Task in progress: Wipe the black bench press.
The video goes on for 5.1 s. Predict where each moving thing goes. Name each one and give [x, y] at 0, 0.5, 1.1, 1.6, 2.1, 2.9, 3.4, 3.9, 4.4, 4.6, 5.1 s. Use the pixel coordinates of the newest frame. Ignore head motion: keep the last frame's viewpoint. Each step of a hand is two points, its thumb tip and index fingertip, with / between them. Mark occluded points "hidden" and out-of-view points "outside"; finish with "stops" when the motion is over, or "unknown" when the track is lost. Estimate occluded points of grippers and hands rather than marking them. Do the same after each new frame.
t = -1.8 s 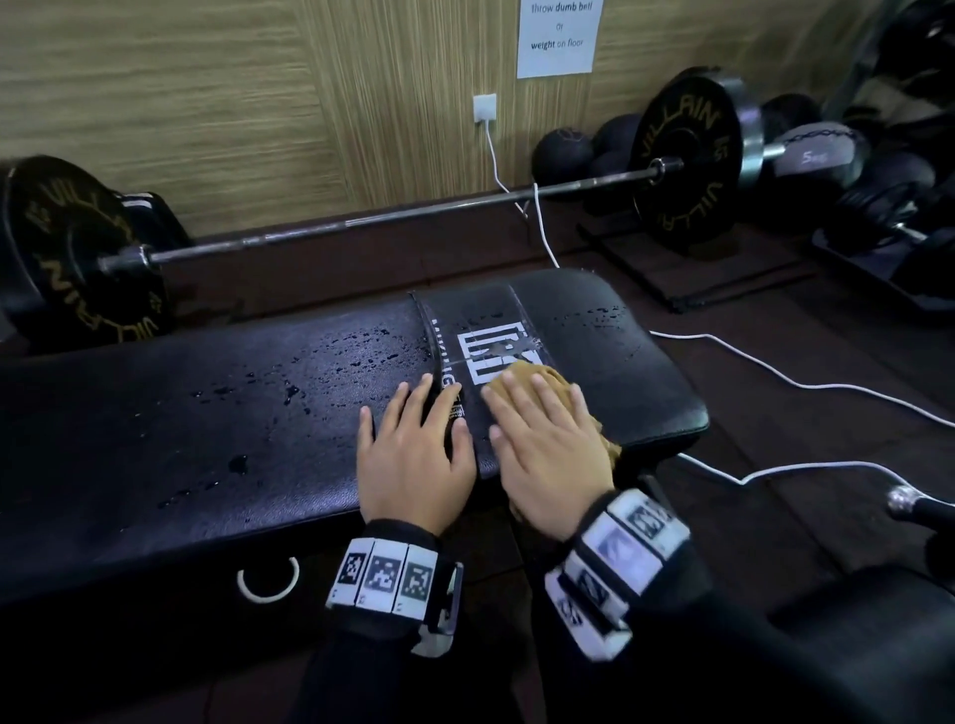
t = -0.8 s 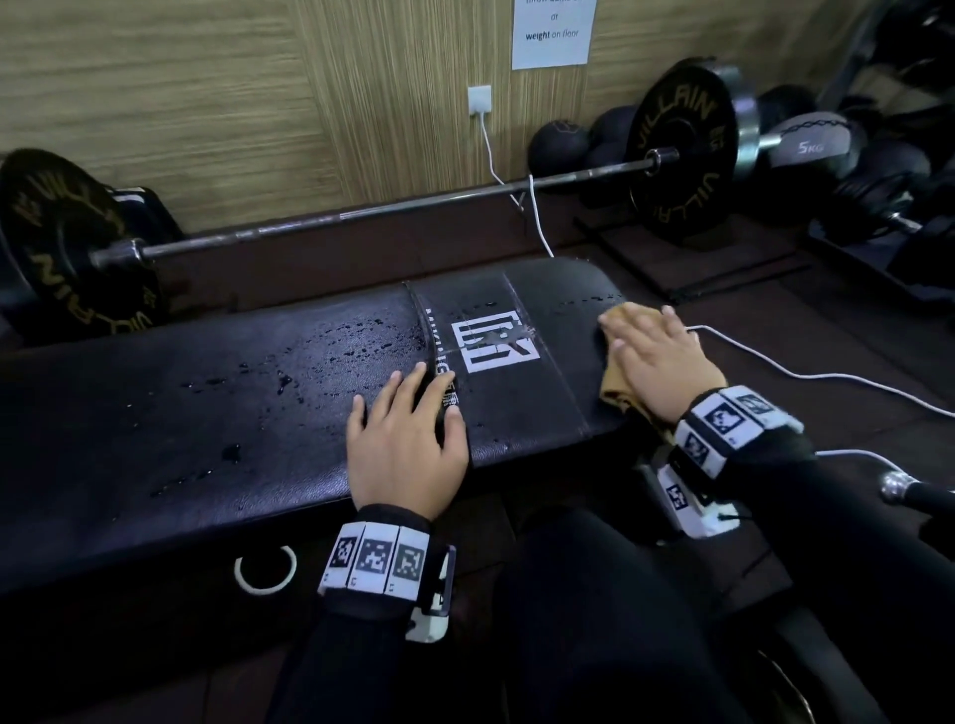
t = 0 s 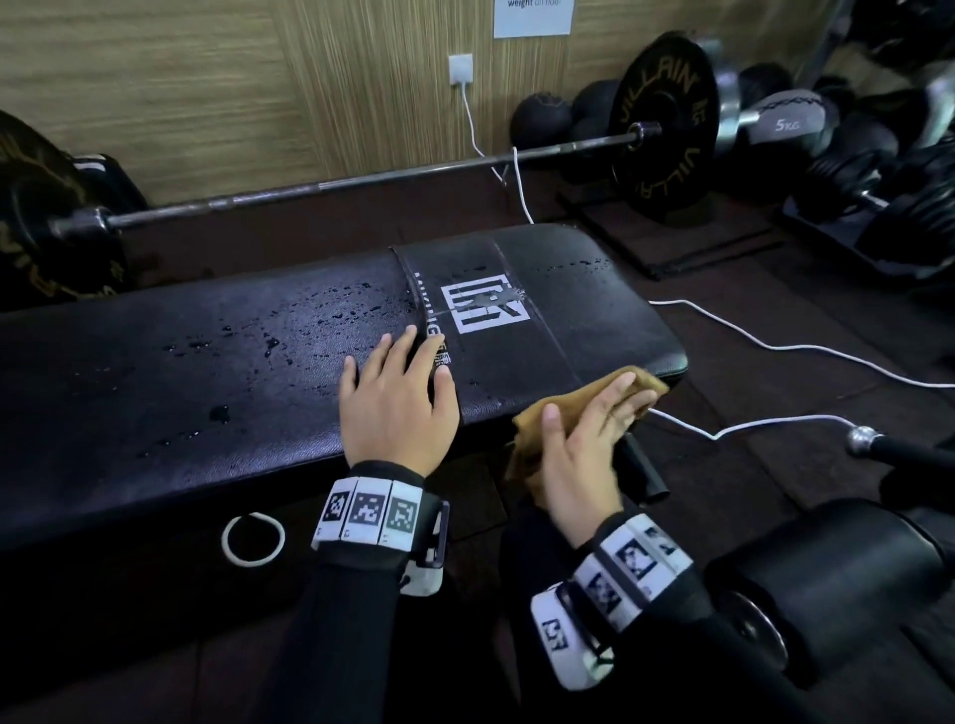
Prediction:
mustard yellow cleaning cloth: [575, 421] [586, 406] [659, 369] [625, 282] [625, 276] [543, 273] [503, 265] [548, 241] [481, 253] [538, 258] [535, 249]
left hand: [438, 366]/[437, 335] [439, 364]/[422, 326] [404, 359]/[379, 329] [401, 357]/[376, 324] [403, 362]/[379, 335] [401, 361]/[377, 336] [401, 364]/[378, 337] [400, 364]/[376, 335] [399, 363]/[376, 337] [399, 361]/[376, 336] [327, 367]/[309, 334]
right hand: [546, 402]/[627, 374] [559, 389]/[629, 356] [631, 335]/[645, 296] [590, 270]/[591, 247] [583, 261]/[579, 233] [514, 302]/[482, 284] [501, 307]/[461, 279] [525, 255]/[496, 223] [466, 275]/[430, 257] [497, 250]/[473, 220] [510, 239]/[503, 219]

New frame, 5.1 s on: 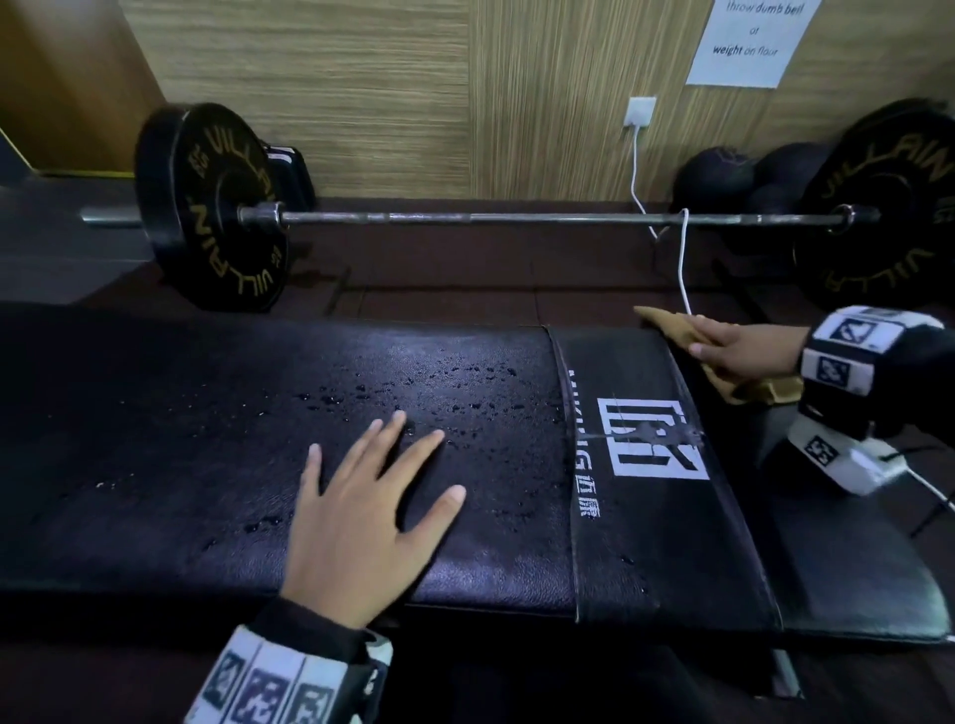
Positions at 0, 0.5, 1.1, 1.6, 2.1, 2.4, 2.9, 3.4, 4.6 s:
mustard yellow cleaning cloth: [716, 367] [588, 343] [570, 345] [535, 391] [464, 347] [532, 389] [463, 350] [586, 451] [533, 555]
left hand: [458, 492]/[443, 429] [441, 489]/[427, 440] [439, 488]/[427, 440] [425, 484]/[409, 440] [425, 484]/[409, 441] [424, 482]/[407, 439] [421, 482]/[408, 439] [415, 483]/[403, 441] [313, 503]/[322, 455]
right hand: [689, 350]/[681, 318] [543, 325]/[538, 332] [525, 335]/[509, 325] [575, 434]/[521, 397] [481, 374]/[453, 341] [573, 424]/[528, 387] [481, 383]/[449, 348] [599, 512]/[576, 448] [483, 638]/[485, 553]

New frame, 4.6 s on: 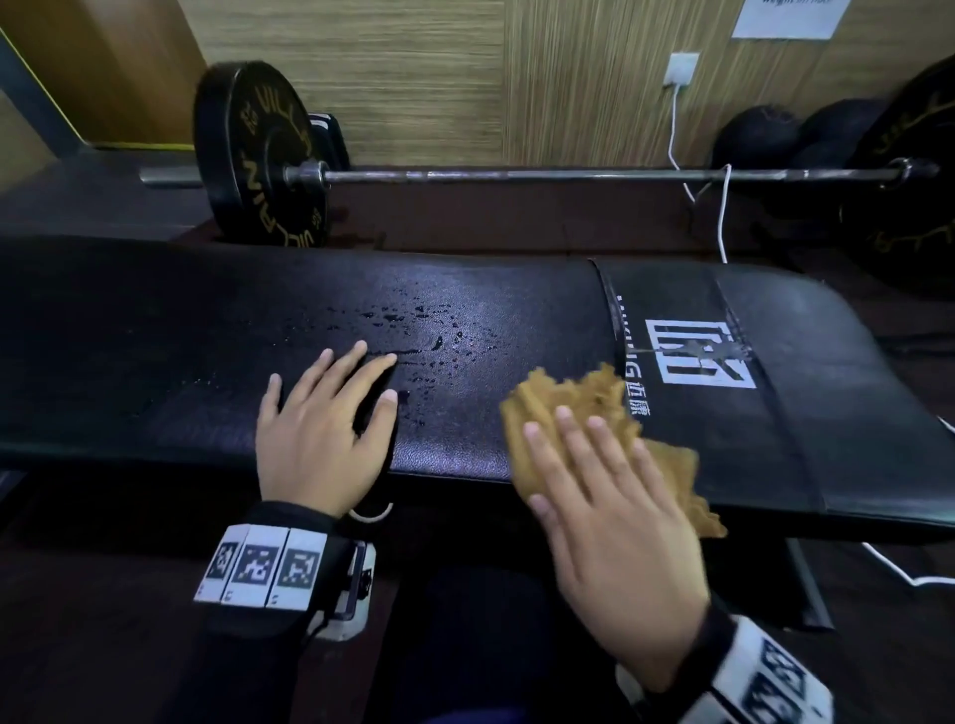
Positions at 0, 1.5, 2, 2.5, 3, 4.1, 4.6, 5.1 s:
mustard yellow cleaning cloth: [589, 440] [484, 413] [516, 466] [470, 481] [382, 465] [394, 403] [229, 409] [391, 438]
left hand: [387, 395]/[390, 360] [443, 417]/[439, 378] [529, 470]/[430, 429] [458, 473]/[370, 472] [393, 433]/[295, 449] [414, 386]/[395, 341] [236, 377]/[207, 345] [386, 464]/[391, 414]
right hand: [544, 507]/[543, 442] [481, 473]/[459, 415] [627, 417]/[617, 385] [629, 419]/[619, 383] [625, 418]/[618, 382] [570, 395]/[591, 370] [577, 401]/[591, 368] [580, 402]/[590, 369]

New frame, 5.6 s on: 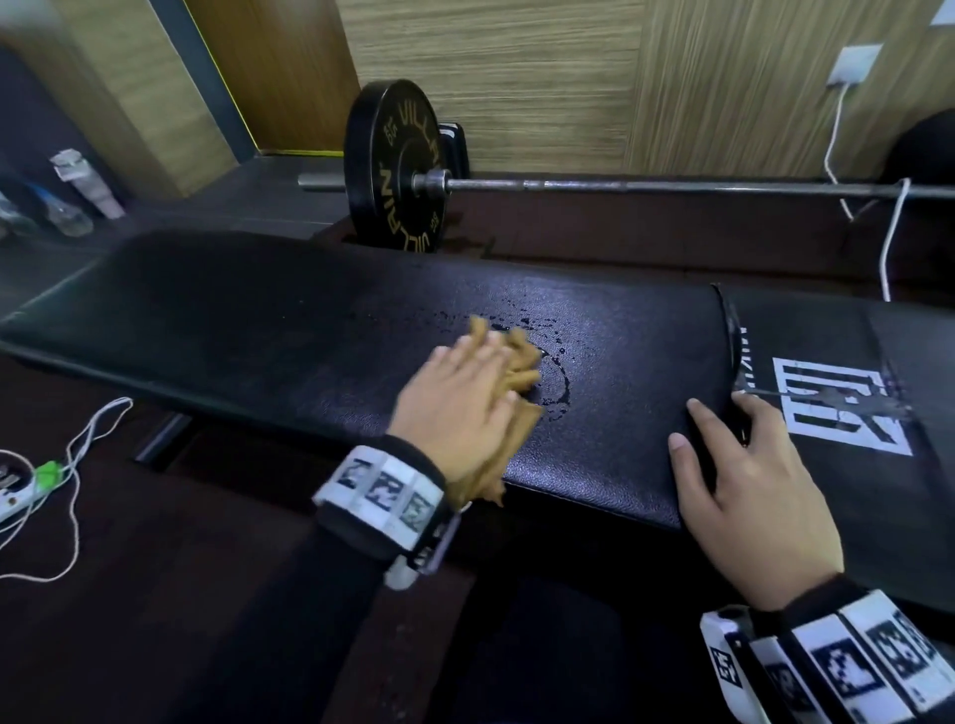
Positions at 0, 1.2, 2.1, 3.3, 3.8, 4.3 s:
mustard yellow cleaning cloth: [495, 403] [493, 376] [471, 311] [585, 272] [561, 270] [495, 265]
left hand: [511, 390]/[508, 343] [378, 371]/[392, 335] [379, 370]/[394, 336] [285, 329]/[263, 305] [292, 327]/[259, 307] [297, 346]/[252, 294]
right hand: [681, 442]/[697, 412] [492, 421]/[453, 376] [463, 350]/[447, 314] [591, 278]/[571, 279] [541, 274]/[546, 281] [477, 268]/[475, 266]

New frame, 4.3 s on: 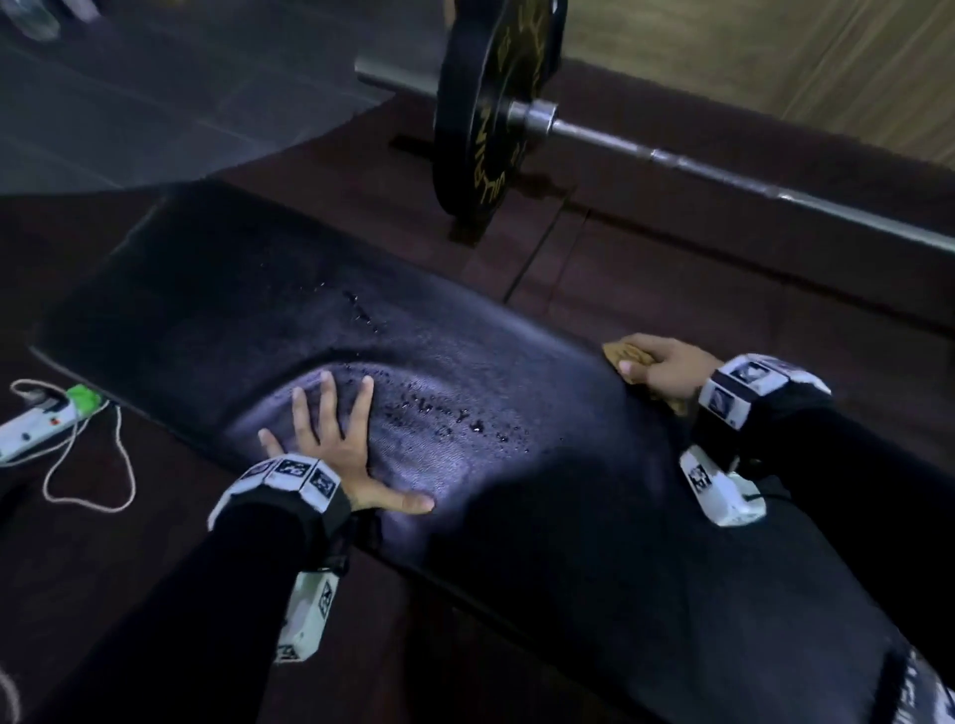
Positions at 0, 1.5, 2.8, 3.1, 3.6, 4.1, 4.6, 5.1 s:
mustard yellow cleaning cloth: [639, 363] [582, 376] [494, 375] [489, 438] [504, 470] [347, 388] [407, 474] [274, 402]
left hand: [436, 505]/[360, 373] [439, 494]/[361, 375] [441, 495]/[362, 377] [444, 460]/[380, 384] [510, 488]/[475, 442] [336, 383]/[301, 346] [452, 456]/[362, 467] [274, 393]/[211, 394]
right hand: [618, 365]/[610, 346] [605, 438]/[558, 397] [491, 467]/[456, 426] [519, 467]/[490, 424] [547, 382]/[573, 330] stops

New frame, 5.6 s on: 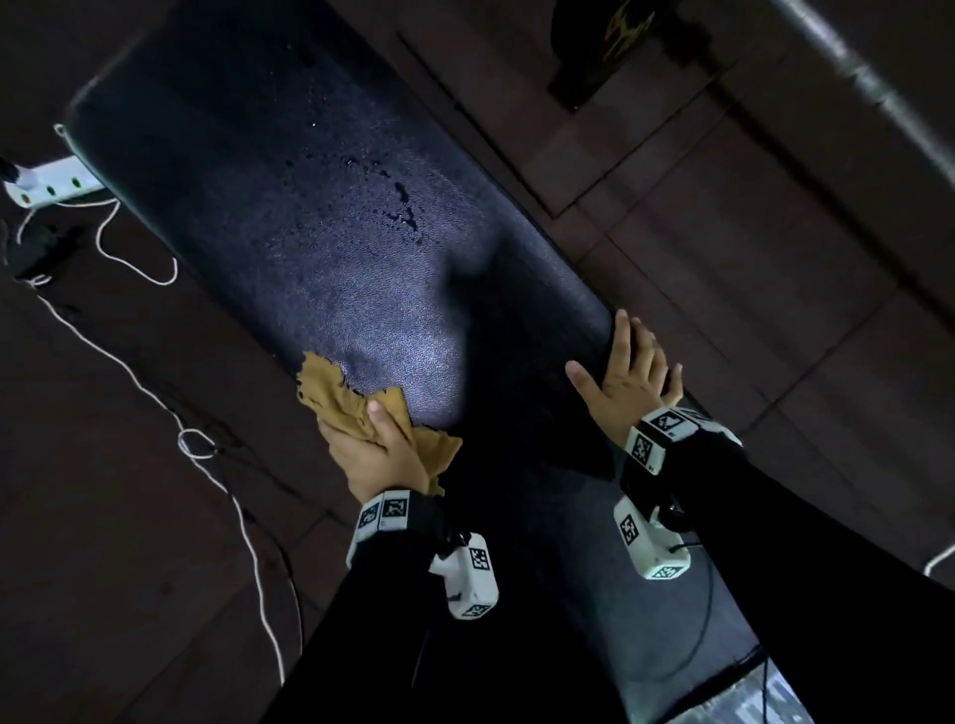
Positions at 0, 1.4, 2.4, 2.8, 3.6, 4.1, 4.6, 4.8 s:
mustard yellow cleaning cloth: [373, 421] [278, 188] [351, 126] [404, 248] [404, 180] [459, 213] [418, 157] [373, 109]
left hand: [375, 403]/[326, 414] [312, 192]/[265, 161] [379, 136]/[340, 88] [414, 271]/[411, 218] [277, 161]/[251, 109] [171, 116]/[135, 104] [195, 124]/[172, 135] [145, 78]/[113, 73]
right hand: [569, 360]/[622, 311] [506, 266]/[561, 239] [506, 266]/[559, 242] [505, 266]/[560, 238] [416, 205]/[479, 154] [430, 193]/[469, 136] [388, 110]/[431, 78] [338, 74]/[379, 28]

